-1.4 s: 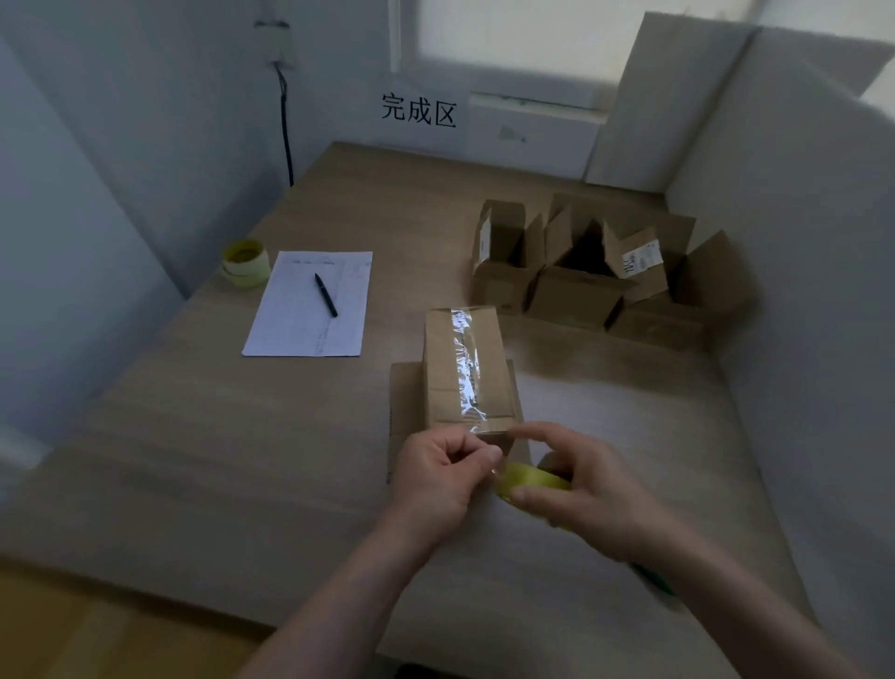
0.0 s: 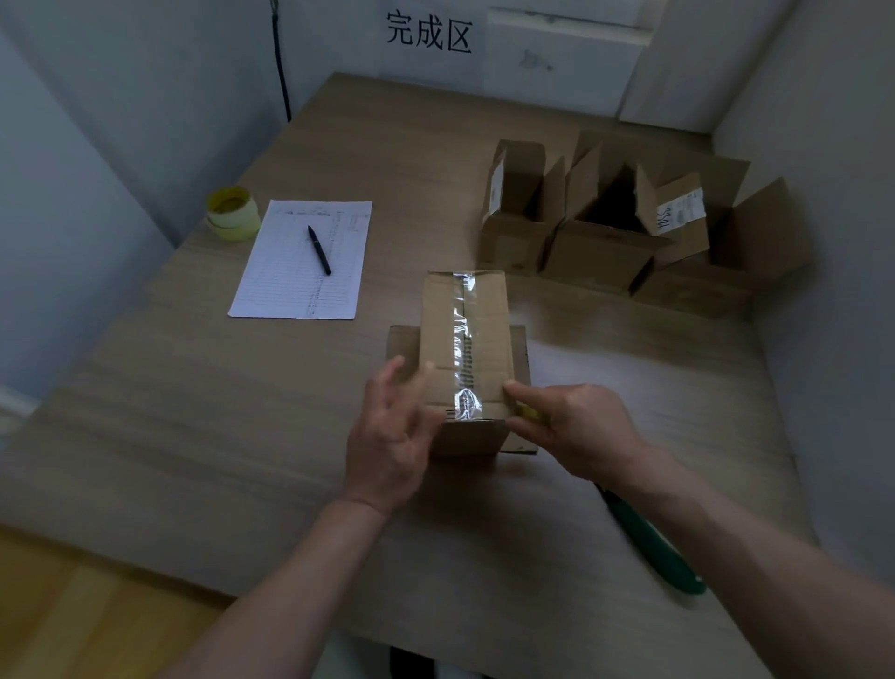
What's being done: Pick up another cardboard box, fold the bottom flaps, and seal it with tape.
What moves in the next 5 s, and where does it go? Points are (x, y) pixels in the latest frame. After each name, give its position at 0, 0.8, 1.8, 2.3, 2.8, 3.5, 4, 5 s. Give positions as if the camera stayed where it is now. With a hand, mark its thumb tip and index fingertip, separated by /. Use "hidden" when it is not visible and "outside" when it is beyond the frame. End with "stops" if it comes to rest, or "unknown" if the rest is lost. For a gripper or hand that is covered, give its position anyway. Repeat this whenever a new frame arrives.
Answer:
small narrow cardboard box: (464, 361) (468, 356) (447, 377) (447, 377) (447, 377) (447, 377) (447, 377) (436, 367)
yellow tape roll: (529, 412) (542, 420) (569, 390) (580, 392) (580, 393) (583, 393) (556, 398) hidden
green utility knife: (649, 539) (649, 539) (649, 539) (641, 509) (566, 490) (606, 504) (627, 534) (627, 534)
left hand: (443, 410)/(429, 364) (460, 430)/(468, 378) (551, 413)/(559, 406) (542, 413)/(554, 401) (548, 413)/(556, 399) (551, 414)/(559, 401) (551, 412)/(563, 392) (513, 408)/(523, 394)
right hand: (507, 418)/(502, 380) (537, 424)/(529, 377) (553, 414)/(571, 401) (635, 526)/(637, 521) (549, 505)/(544, 459) (601, 523)/(614, 508) (536, 411)/(551, 361) (574, 388)/(583, 390)

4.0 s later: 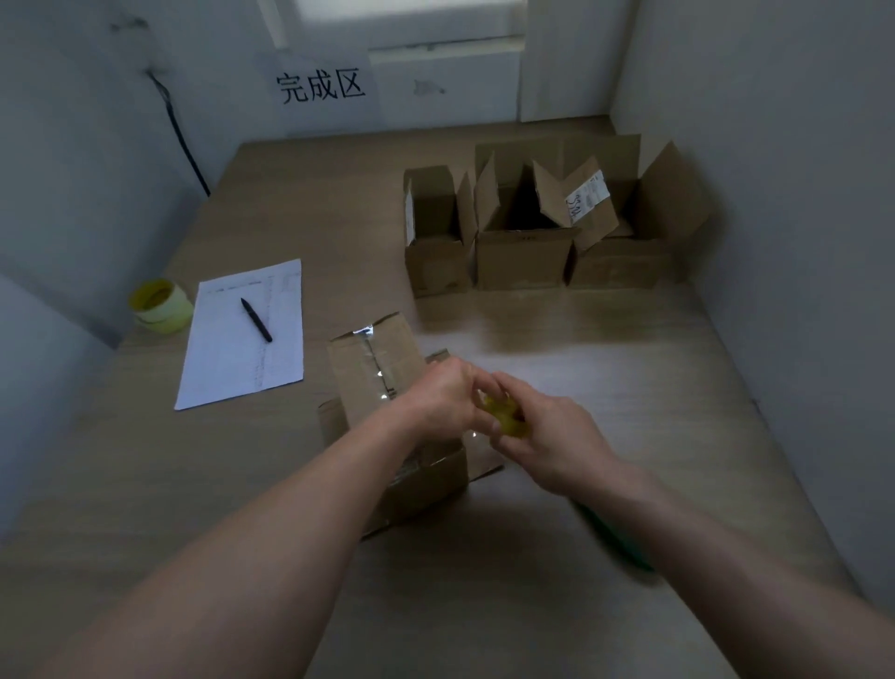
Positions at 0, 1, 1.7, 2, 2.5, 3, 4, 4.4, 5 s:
small narrow cardboard box: (394, 413) (381, 411) (399, 418) (406, 425) (365, 430) (407, 372) (405, 377) (405, 377) (406, 368)
yellow tape roll: (501, 412) hidden (565, 441) (548, 451) (551, 452) (527, 469) (530, 416) (518, 393) (496, 409)
left hand: (499, 428)/(508, 404) (463, 433)/(468, 417) (420, 456)/(414, 377) (415, 460)/(383, 385) (462, 455)/(424, 392) (428, 445)/(459, 398) (382, 443)/(385, 480) (384, 435)/(371, 476) (392, 418)/(356, 389)
right hand: (484, 430)/(487, 377) (522, 395)/(529, 396) (564, 457)/(569, 454) (548, 466)/(559, 469) (549, 467)/(558, 471) (519, 466)/(524, 467) (497, 426)/(496, 371) (481, 392)/(485, 357) (478, 390)/(445, 367)

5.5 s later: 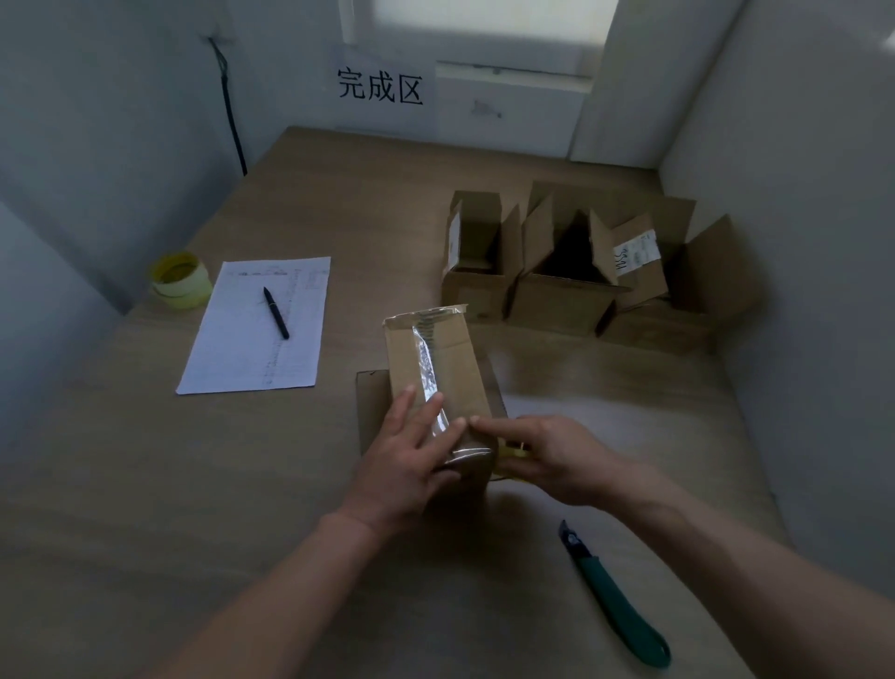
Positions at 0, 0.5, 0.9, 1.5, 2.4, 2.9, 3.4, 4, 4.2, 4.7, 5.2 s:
small narrow cardboard box: (436, 395) (424, 419) (425, 417) (434, 415) (425, 423) (425, 423) (425, 423) (425, 423) (425, 423) (412, 420) (415, 421)
yellow tape roll: (515, 451) (491, 494) (503, 492) (542, 474) (547, 456) (550, 452) (551, 450) (546, 451) (536, 448) (490, 474) (533, 458)
green utility knife: (615, 599) (615, 599) (615, 599) (615, 599) (597, 580) (528, 565) (514, 547) (564, 573) (580, 582) (618, 601) (618, 601)
left hand: (448, 481)/(453, 420) (453, 508)/(444, 435) (463, 504)/(499, 450) (519, 490)/(489, 458) (506, 478)/(515, 456) (508, 477)/(514, 456) (510, 476)/(516, 454) (511, 474)/(519, 454) (510, 472)/(517, 451) (504, 499)/(485, 458) (483, 484)/(488, 453)
right hand: (493, 455)/(471, 409) (460, 505)/(449, 450) (477, 504)/(480, 474) (530, 495)/(536, 493) (596, 606)/(597, 586) (520, 579)/(520, 543) (512, 560)/(511, 541) (533, 492)/(555, 427) (504, 470)/(503, 423) (492, 480)/(490, 478) (529, 477)/(549, 480)

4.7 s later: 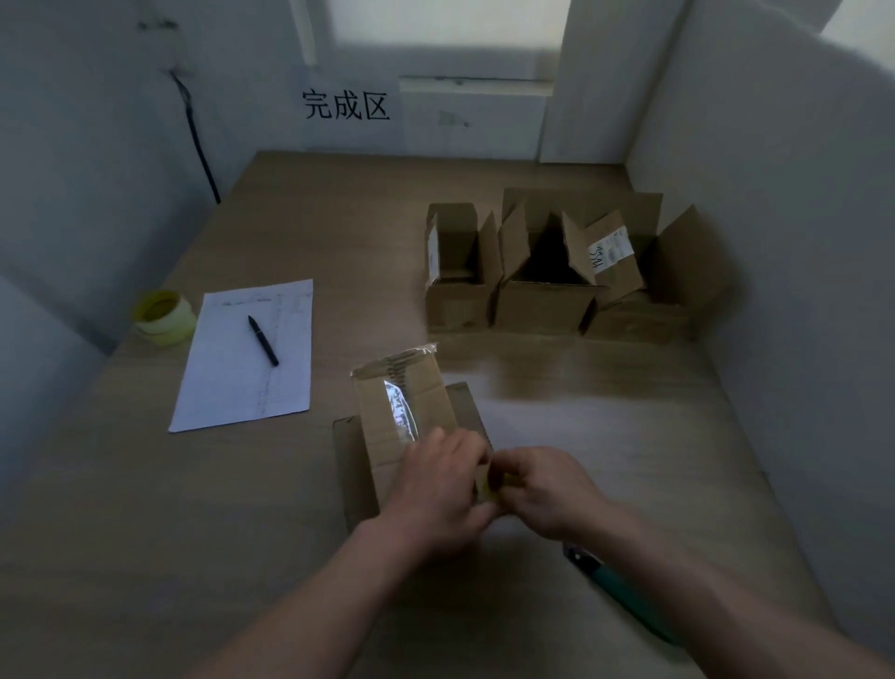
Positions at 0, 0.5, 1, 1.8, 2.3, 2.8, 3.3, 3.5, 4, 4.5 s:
small narrow cardboard box: (410, 437) (413, 438) (435, 454) (426, 449) (422, 442) (431, 437) (431, 436) (422, 432) (430, 425) (438, 429)
yellow tape roll: (491, 483) (530, 464) (603, 554) (585, 562) stops
left hand: (506, 506)/(485, 468) (485, 493)/(487, 462) (482, 517)/(497, 498) (392, 474)/(391, 445) (432, 499)/(376, 432) (432, 504)/(383, 430) (435, 504)/(385, 430) (427, 487)/(387, 429) (438, 465)/(389, 413) (439, 465)/(391, 412)
right hand: (493, 488)/(492, 486) (529, 482)/(549, 483) (575, 578)/(551, 519) (453, 482)/(487, 438) (457, 485)/(484, 435) (452, 363)/(484, 322) (449, 370)/(457, 363) (428, 431)/(476, 374) (441, 447)/(483, 390) (437, 349)/(451, 347)

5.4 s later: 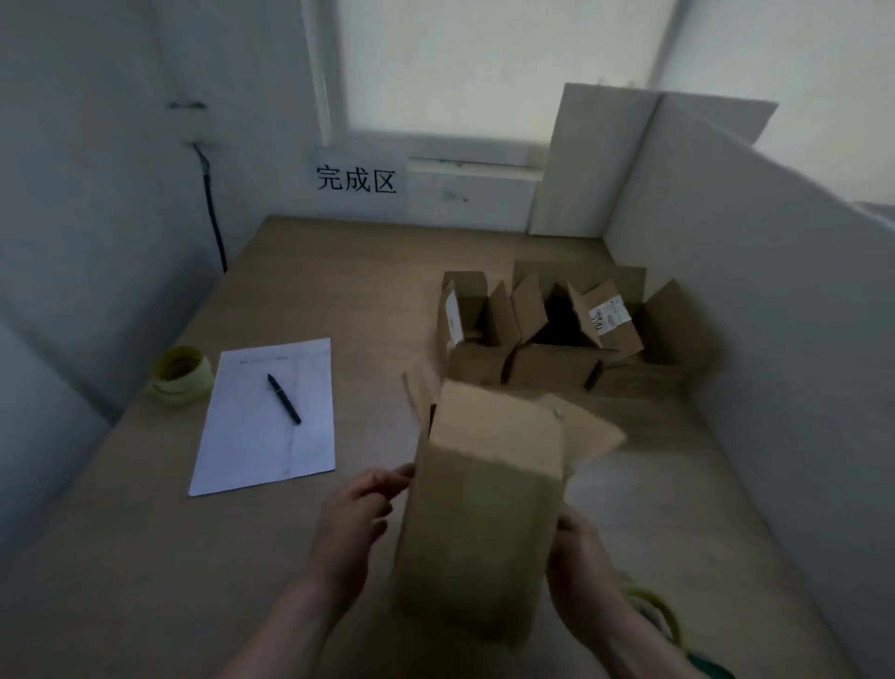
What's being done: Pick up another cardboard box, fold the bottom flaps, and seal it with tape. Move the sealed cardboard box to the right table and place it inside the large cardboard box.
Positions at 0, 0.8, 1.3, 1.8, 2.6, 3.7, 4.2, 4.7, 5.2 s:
small narrow cardboard box: (485, 497) (414, 468) (402, 356) (415, 333) stops
left hand: (391, 502)/(412, 492) (369, 480)/(371, 466) (359, 332)/(350, 309) (378, 320)/(361, 295) (246, 590)/(242, 566) unknown
right hand: (522, 533)/(507, 506) (447, 428)/(438, 422) (446, 339)/(434, 332) (463, 336)/(467, 315) (318, 536)/(306, 469) unknown

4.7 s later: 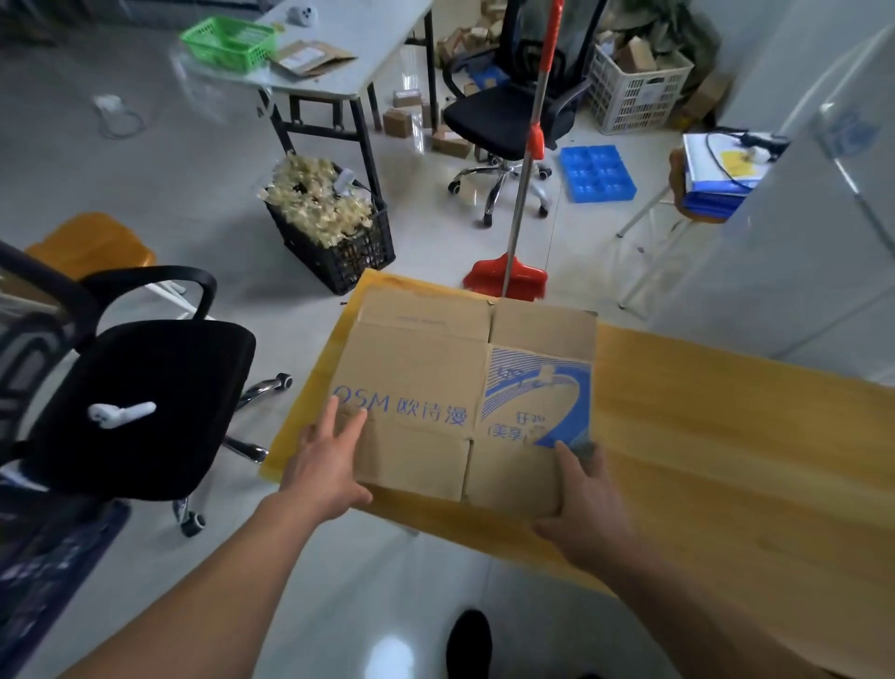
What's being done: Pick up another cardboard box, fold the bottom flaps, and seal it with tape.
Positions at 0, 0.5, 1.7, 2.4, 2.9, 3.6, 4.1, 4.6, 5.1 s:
cardboard box with blue print: (461, 399) (484, 370) outside outside outside outside outside outside outside
left hand: (373, 494)/(358, 404) (380, 422)/(367, 387) (881, 463)/(883, 389) (837, 434)/(859, 437) outside outside outside outside outside
right hand: (529, 524)/(555, 440) (618, 445)/(605, 435) outside outside outside unknown

